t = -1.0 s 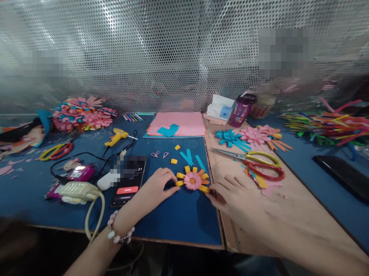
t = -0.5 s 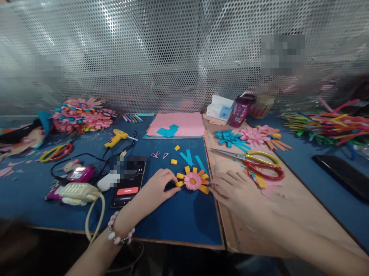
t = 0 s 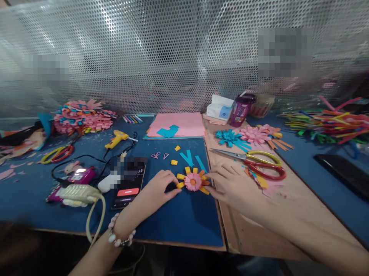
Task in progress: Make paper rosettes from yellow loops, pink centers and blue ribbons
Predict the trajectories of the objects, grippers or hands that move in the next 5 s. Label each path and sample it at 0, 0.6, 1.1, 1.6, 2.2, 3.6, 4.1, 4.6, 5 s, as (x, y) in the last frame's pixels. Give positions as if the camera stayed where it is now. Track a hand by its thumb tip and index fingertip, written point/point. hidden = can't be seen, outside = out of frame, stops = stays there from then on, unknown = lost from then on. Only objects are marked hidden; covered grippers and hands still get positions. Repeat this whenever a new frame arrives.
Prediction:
left hand: (181, 190)/(179, 188) (181, 190)/(180, 188) (181, 191)/(180, 188) (182, 191)/(180, 189) (182, 191)/(180, 189) (183, 190)/(180, 188) (182, 186)/(179, 184) (179, 177)/(184, 175) (179, 177)/(183, 176)
right hand: (207, 184)/(206, 178) (195, 191)/(193, 174) (198, 191)/(195, 172) (211, 191)/(214, 189) (212, 191)/(215, 189) (192, 187)/(193, 184) (192, 188)/(194, 184) stops

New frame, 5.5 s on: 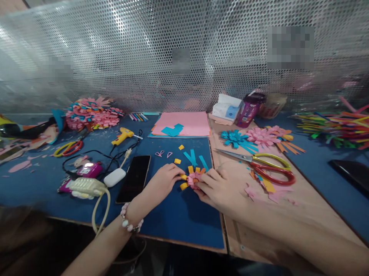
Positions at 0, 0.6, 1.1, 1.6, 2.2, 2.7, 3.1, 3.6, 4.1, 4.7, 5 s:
left hand: (181, 176)/(185, 176) (182, 176)/(186, 176) (179, 178)/(184, 174) (179, 177)/(184, 174) (181, 178)/(184, 176) (181, 178)/(184, 175) (179, 179)/(184, 174) (171, 189)/(181, 175) (172, 196)/(179, 179) stops
right hand: (196, 186)/(198, 185) (196, 187)/(198, 185) (199, 178)/(199, 176) (194, 159)/(193, 164) (193, 163)/(191, 168) (193, 162)/(193, 166) (200, 160)/(200, 164) (200, 162)/(202, 163) (197, 161)/(199, 160) (200, 161)/(201, 160) (200, 162)/(200, 161)

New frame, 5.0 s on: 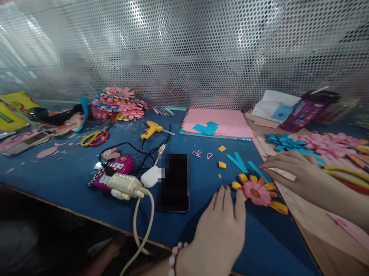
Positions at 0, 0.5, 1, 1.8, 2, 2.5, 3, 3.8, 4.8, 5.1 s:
left hand: (231, 210)/(239, 191) (228, 205)/(239, 182) (249, 209)/(246, 166) (247, 169)/(247, 168) (247, 181)/(245, 171) (246, 191)/(239, 180) (247, 192)/(242, 185) (250, 200)/(241, 183) (246, 206)/(240, 183) (245, 206)/(241, 183)
right hand: (267, 170)/(261, 168) (276, 173)/(267, 170) (278, 174)/(269, 174) (270, 175)/(261, 178) (269, 175)/(257, 177) (289, 187)/(276, 184) (284, 188)/(275, 188) (314, 201)/(312, 212) (287, 189)/(278, 189) (293, 189)/(287, 190)

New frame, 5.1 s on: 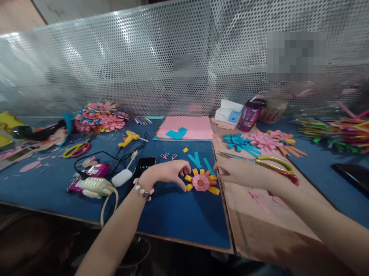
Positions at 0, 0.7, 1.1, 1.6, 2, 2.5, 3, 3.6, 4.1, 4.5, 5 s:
small yellow paper loop: hidden hidden (184, 163) (182, 163) (182, 164) hidden hidden (197, 193) stops
small yellow paper loop: (186, 150) (186, 150) (186, 150) (185, 150) (186, 151) (195, 168) (210, 198) (208, 193) stops
left hand: (187, 191)/(190, 175) (187, 192)/(191, 176) (184, 166)/(181, 160) (183, 166)/(183, 161) (184, 166)/(185, 161) (190, 183)/(192, 182) (196, 200)/(198, 196) (193, 196)/(197, 196) (193, 193)/(197, 192) (193, 192)/(194, 195) (193, 193)/(192, 195)
right hand: (220, 175)/(220, 177) (218, 194)/(224, 190) (210, 175)/(216, 176) (189, 151)/(186, 149) (188, 153)/(188, 149) (212, 176)/(215, 175) (215, 199)/(218, 201) (217, 202)/(210, 198) (216, 199)/(209, 197) (215, 198)/(208, 195) (215, 198)/(208, 194)

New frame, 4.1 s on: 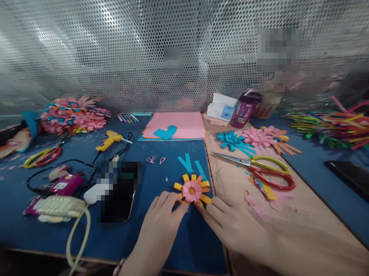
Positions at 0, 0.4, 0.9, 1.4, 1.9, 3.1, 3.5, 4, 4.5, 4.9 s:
left hand: (183, 207)/(187, 204) (183, 206)/(184, 209) (182, 206)/(182, 208) (176, 202)/(175, 193) (175, 202)/(175, 197) (175, 207)/(176, 185) stops
right hand: (209, 215)/(201, 211) (208, 214)/(200, 208) (208, 213)/(200, 207) (213, 204)/(214, 201) (213, 202)/(213, 200) (207, 176)/(197, 173) (195, 172)/(187, 176) (198, 170)/(191, 172) (199, 175)/(190, 175) (198, 175)/(191, 176)

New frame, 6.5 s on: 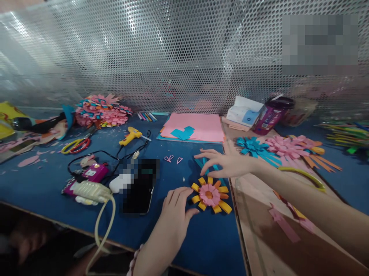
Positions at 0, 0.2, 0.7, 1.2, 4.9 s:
left hand: (192, 206)/(194, 193) (190, 205)/(192, 204) (190, 206)/(193, 212) (192, 208)/(195, 208) unknown

